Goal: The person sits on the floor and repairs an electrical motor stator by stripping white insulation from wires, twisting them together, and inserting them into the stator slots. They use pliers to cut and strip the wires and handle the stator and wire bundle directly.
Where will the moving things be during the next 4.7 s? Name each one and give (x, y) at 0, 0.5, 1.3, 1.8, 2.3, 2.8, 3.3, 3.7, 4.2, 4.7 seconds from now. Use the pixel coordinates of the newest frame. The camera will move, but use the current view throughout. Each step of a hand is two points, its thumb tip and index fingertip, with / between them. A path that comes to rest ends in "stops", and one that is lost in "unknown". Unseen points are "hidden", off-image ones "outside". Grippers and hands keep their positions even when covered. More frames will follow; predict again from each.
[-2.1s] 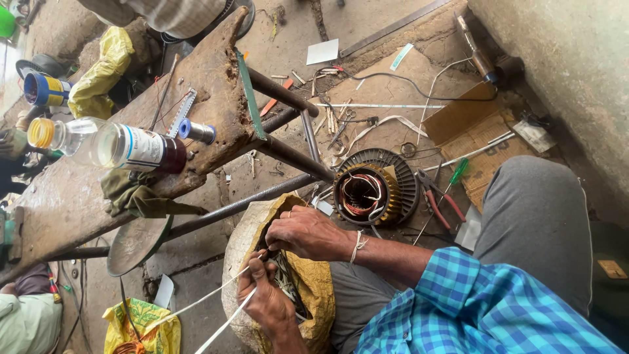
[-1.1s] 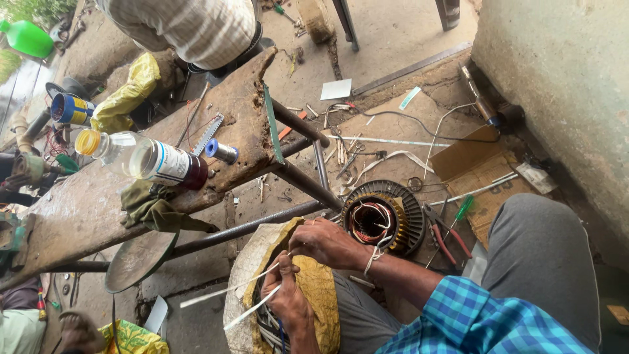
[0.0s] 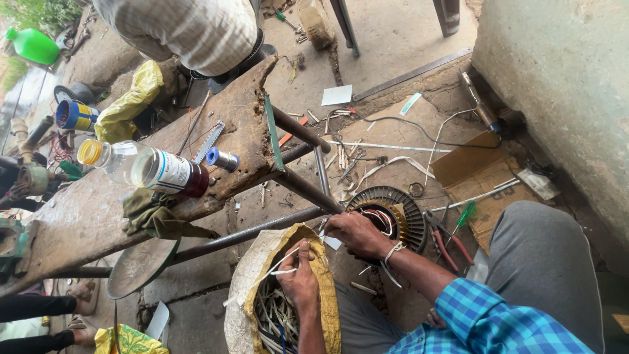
white insulation sleeve: (284, 271) (268, 293) (229, 344) (259, 310) (284, 312) (288, 310) (295, 295) (291, 303) outside outside
thin white insulation sleeve: (263, 275) (290, 252) (280, 250) hidden hidden hidden hidden hidden hidden hidden
left hand: (306, 243)/(305, 241) (325, 232)/(327, 231) (231, 277)/(234, 267) (241, 252)/(249, 252) (244, 262)/(259, 260) (242, 269)/(238, 263) (251, 262)/(247, 257) (245, 268)/(239, 257) (217, 312)/(221, 300) (221, 319)/(227, 306)
right hand: (327, 234)/(326, 232) (337, 225)/(335, 224) (311, 228)/(307, 222) (316, 232)/(325, 228) (327, 238)/(333, 236) (337, 208)/(348, 216) (334, 212)/(342, 203) (343, 214)/(344, 206) (293, 272)/(292, 268) (251, 327)/(246, 314)

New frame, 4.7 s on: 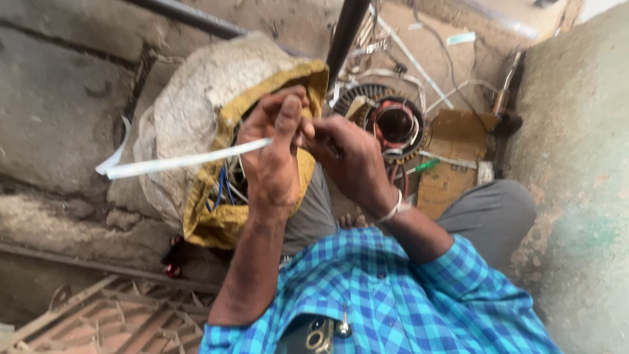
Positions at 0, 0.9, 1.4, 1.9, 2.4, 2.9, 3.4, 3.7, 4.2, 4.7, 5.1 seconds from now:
white insulation sleeve: (192, 159) (212, 174) (232, 159) (206, 140) (196, 149) (198, 148) (196, 149) (196, 152) (215, 145) (230, 148) (226, 133)
thin copper lead wire: hidden hidden hidden hidden (256, 150) (251, 145) (250, 143) (253, 144) (292, 134) (304, 123) (314, 121)
left hand: (294, 109)/(300, 99) (235, 132)/(277, 115) (294, 152)/(299, 137) (257, 136)/(271, 136) (237, 152)/(240, 141) (233, 153)/(237, 143) (233, 152)/(236, 143) (240, 153)/(241, 144) (264, 140)/(261, 133) (279, 133)/(275, 127) (303, 130)/(300, 125)
right hand: (301, 144)/(308, 126) (290, 164)/(288, 149) (299, 151)/(299, 143) (289, 149)/(286, 135) (266, 169)/(259, 150) (263, 149)/(257, 137) (263, 151)/(256, 137) (265, 152)/(259, 137) (303, 131)/(306, 123) (318, 127)/(317, 119) (317, 128)/(315, 120)

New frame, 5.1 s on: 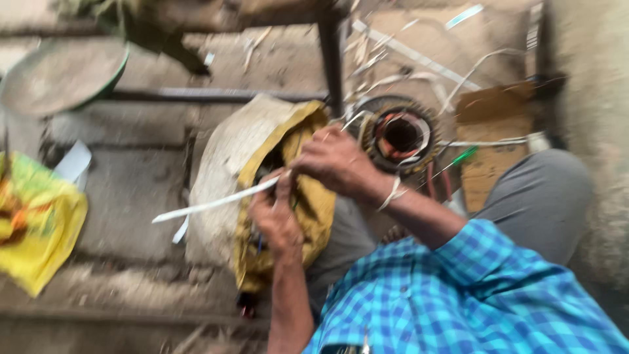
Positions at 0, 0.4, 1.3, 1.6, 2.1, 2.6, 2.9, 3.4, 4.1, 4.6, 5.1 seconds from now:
white insulation sleeve: (221, 202) (235, 188) (257, 164) (248, 162) (255, 157) (268, 164) (279, 157) (269, 163) (307, 137) (346, 98) (363, 89)
thin copper lead wire: (292, 168) (303, 161) (314, 154) (319, 151) (278, 156) (234, 161) (205, 164) hidden hidden hidden hidden
left hand: (287, 178)/(285, 172) (298, 167)/(295, 162) (299, 157)/(298, 156) (308, 156)/(305, 153) (314, 148)/(311, 146) (326, 147)/(321, 144) (303, 149)/(297, 138) (302, 154)/(298, 139) (328, 134)/(327, 130) (358, 119)/(359, 111) (356, 129)/(358, 117)
right hand: (296, 175)/(292, 168) (309, 160)/(306, 154) (324, 160)/(322, 152) (330, 158)/(327, 149) (333, 149)/(329, 141) (334, 144)/(332, 141) (342, 142)/(340, 136) (321, 154)/(319, 146) (311, 148)/(307, 136) (335, 98)/(334, 92) (379, 54)/(353, 72)

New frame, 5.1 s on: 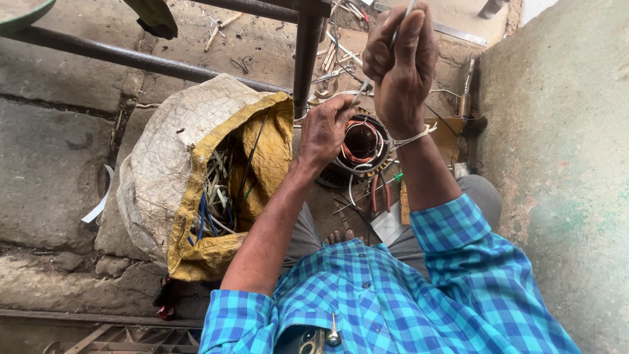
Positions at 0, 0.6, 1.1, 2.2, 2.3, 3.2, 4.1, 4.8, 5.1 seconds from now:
white insulation sleeve: (378, 69) (367, 52) (380, 40) (357, 62) (356, 65) (356, 60) hidden (400, 59) (411, 43)
thin copper lead wire: hidden (383, 1) outside (368, 24) (364, 32) (364, 32) hidden hidden hidden
left hand: (354, 113)/(357, 103) (344, 123)/(350, 114) (349, 113)/(348, 100) (352, 93)/(354, 84) (351, 93)/(355, 85) (353, 74)/(349, 45) (341, 73)/(326, 60) (366, 106)/(367, 94) (367, 96)/(370, 81)
right hand: (420, 26)/(386, 42) (387, 40)/(360, 55) (388, 33)/(367, 53) (347, 80)/(343, 74) (345, 81)/(347, 78) (352, 72)/(357, 68) (339, 121)/(343, 125) (380, 67)/(382, 69) (379, 67)/(379, 68)

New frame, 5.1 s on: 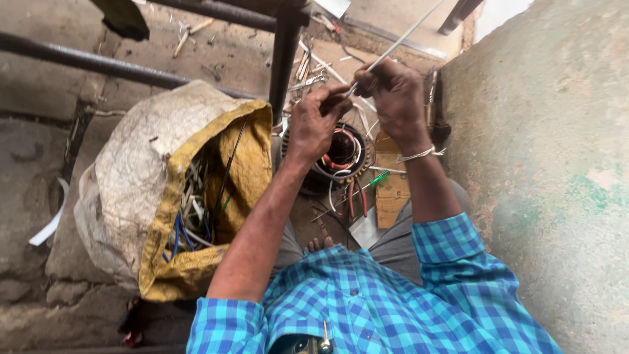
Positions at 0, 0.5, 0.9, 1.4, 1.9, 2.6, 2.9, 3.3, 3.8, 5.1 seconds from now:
white insulation sleeve: (388, 52) (400, 36) (399, 28) (385, 50) (348, 78) (346, 86) (341, 82) (339, 86) (340, 29) (280, 89)
thin copper lead wire: hidden outside outside hidden hidden hidden hidden hidden outside (243, 29)
left hand: (347, 103)/(349, 88) (355, 94)/(351, 87) (373, 65)/(376, 55) (367, 76)/(365, 67) (333, 119)/(335, 101) (337, 118)/(339, 90) (333, 120)/(332, 101) (332, 118)/(332, 118) (317, 70)/(318, 49) (256, 54)/(268, 34)
right hand: (360, 74)/(358, 76) (398, 37)/(392, 37) (385, 40)/(380, 42) (422, 6)/(396, 19) (397, 9)/(377, 33) (377, 28)/(350, 39) (365, 40)/(342, 52) (362, 43)/(340, 57) (345, 59)/(334, 63) unknown

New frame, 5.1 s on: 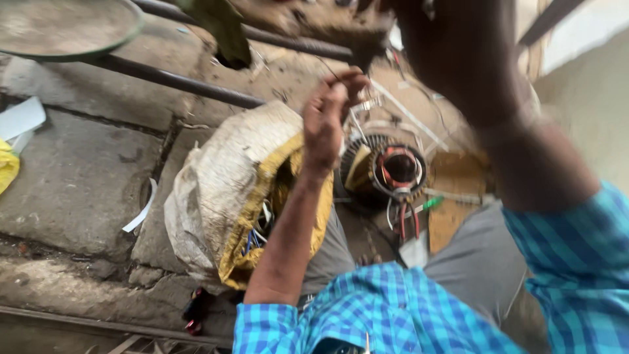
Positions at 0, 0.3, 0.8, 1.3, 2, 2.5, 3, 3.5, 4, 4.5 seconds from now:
white insulation sleeve: (354, 118) (379, 122) (375, 135) (383, 136) (399, 142) (390, 150) (376, 171) (375, 176) (372, 164) (372, 164)
thin copper lead wire: (329, 69) hidden hidden hidden (496, 160) (414, 136) (402, 153) (400, 162) stops
left hand: (338, 89)/(349, 73) (362, 89)/(374, 79) (367, 91)/(377, 81) (371, 96)/(381, 84) (402, 120)/(411, 121) (393, 149)/(400, 150) (375, 174)/(376, 174) (381, 184)/(381, 172) (376, 171)/(378, 164) (374, 172)/(377, 168)

